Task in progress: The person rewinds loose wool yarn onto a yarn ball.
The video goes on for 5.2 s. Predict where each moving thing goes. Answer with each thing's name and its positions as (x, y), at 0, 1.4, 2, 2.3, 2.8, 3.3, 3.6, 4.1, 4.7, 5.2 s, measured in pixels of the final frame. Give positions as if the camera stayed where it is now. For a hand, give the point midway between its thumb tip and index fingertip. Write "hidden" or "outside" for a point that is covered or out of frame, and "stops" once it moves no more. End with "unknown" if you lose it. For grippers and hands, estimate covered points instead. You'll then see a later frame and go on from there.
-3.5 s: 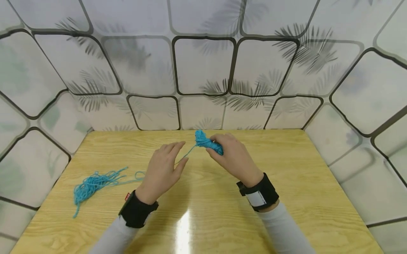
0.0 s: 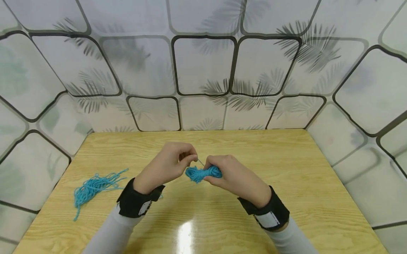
wound blue yarn bundle: (203, 173) (203, 169) (210, 144) (211, 135) (200, 160) (202, 175) (207, 168) (209, 152) (204, 155) (201, 178)
left hand: (197, 160) (195, 157) (204, 164) (203, 164) (197, 157) (196, 158) (200, 167) (204, 172) (201, 171) (196, 165)
right hand: (203, 176) (204, 171) (211, 145) (212, 137) (203, 161) (204, 176) (205, 171) (208, 154) (206, 156) (201, 178)

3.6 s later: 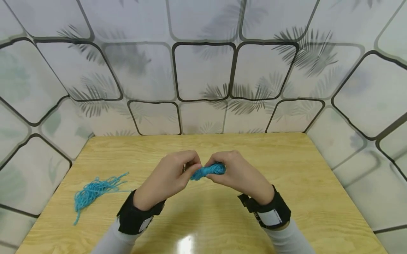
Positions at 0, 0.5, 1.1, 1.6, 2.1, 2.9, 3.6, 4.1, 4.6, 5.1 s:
wound blue yarn bundle: (207, 171) (209, 155) (204, 157) (201, 180) (209, 167) (204, 164) (207, 178) (209, 156) (203, 169) (200, 199)
loose tangle of blue yarn: (93, 191) (92, 192) (92, 193) (91, 193) (91, 194) (94, 195) (96, 198) (103, 203) stops
left hand: (201, 169) (204, 174) (201, 174) (196, 168) (201, 174) (203, 178) (199, 174) (206, 183) (207, 180) (197, 169)
right hand: (205, 173) (208, 157) (206, 158) (201, 180) (206, 169) (206, 164) (205, 180) (210, 158) (206, 169) (201, 198)

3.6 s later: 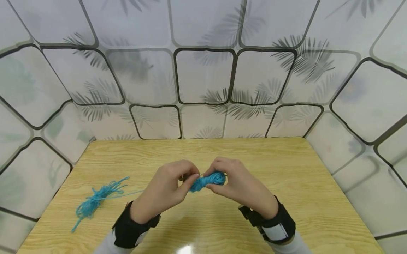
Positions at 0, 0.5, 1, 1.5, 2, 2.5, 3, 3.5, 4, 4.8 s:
wound blue yarn bundle: (207, 181) (209, 160) (203, 171) (200, 202) (209, 167) (204, 164) (204, 199) (206, 167) (204, 180) (206, 199)
loose tangle of blue yarn: (96, 200) (103, 205) stops
left hand: (199, 177) (206, 186) (207, 183) (197, 172) (202, 186) (206, 190) (197, 179) (207, 199) (208, 196) (200, 187)
right hand: (205, 183) (210, 161) (206, 171) (201, 201) (210, 170) (207, 165) (205, 197) (209, 169) (208, 179) (208, 197)

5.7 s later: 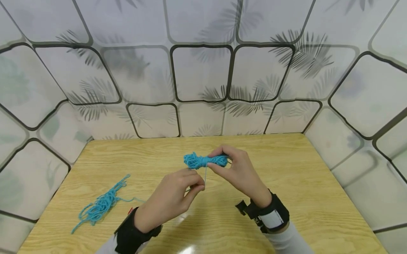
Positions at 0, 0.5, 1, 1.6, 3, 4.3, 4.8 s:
wound blue yarn bundle: (205, 162) (202, 174) (203, 189) (207, 171) (201, 207) (208, 158) (199, 188)
loose tangle of blue yarn: (102, 205) (103, 205) (103, 205) (103, 205) (114, 207) (135, 208) (133, 208)
left hand: (205, 189) (204, 183) (199, 181) (201, 188) (201, 187) (203, 187) (202, 182)
right hand: (208, 163) (206, 172) (202, 188) (207, 173) (202, 204) (214, 160) (204, 184)

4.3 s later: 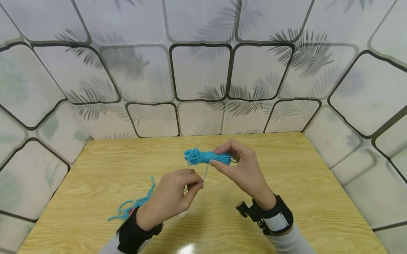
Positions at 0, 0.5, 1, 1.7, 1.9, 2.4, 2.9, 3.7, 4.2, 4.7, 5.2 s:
wound blue yarn bundle: (207, 157) (199, 188) (205, 192) (206, 164) (206, 157) (205, 164) (199, 199) (205, 167) (207, 160) (202, 186) (205, 176)
loose tangle of blue yarn: (134, 207) (132, 207) (129, 207) hidden hidden hidden (167, 212) (180, 208) (180, 213) (177, 211) (175, 209)
left hand: (203, 187) (202, 181) (199, 184) (203, 188) (204, 189) (205, 186) (199, 181) (203, 187) (204, 187) (198, 178) (195, 177)
right hand: (214, 160) (203, 183) (208, 190) (208, 162) (209, 157) (208, 163) (202, 195) (208, 168) (212, 160) (203, 181) (202, 175)

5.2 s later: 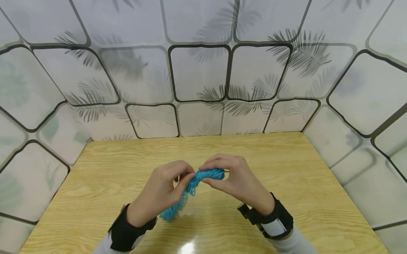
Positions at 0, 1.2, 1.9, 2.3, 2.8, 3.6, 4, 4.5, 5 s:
wound blue yarn bundle: (204, 176) (203, 187) (209, 168) (209, 158) (204, 169) (205, 189) (209, 172) (210, 156) (205, 169)
loose tangle of blue yarn: (174, 210) (175, 207) (178, 209) (177, 212) (178, 212) (180, 212) (181, 211) (185, 211) (186, 209)
left hand: (194, 177) (194, 173) (199, 183) (203, 185) unknown
right hand: (201, 175) (201, 186) (205, 168) (209, 158) (205, 167) (204, 186) (205, 173) (211, 155) (206, 168)

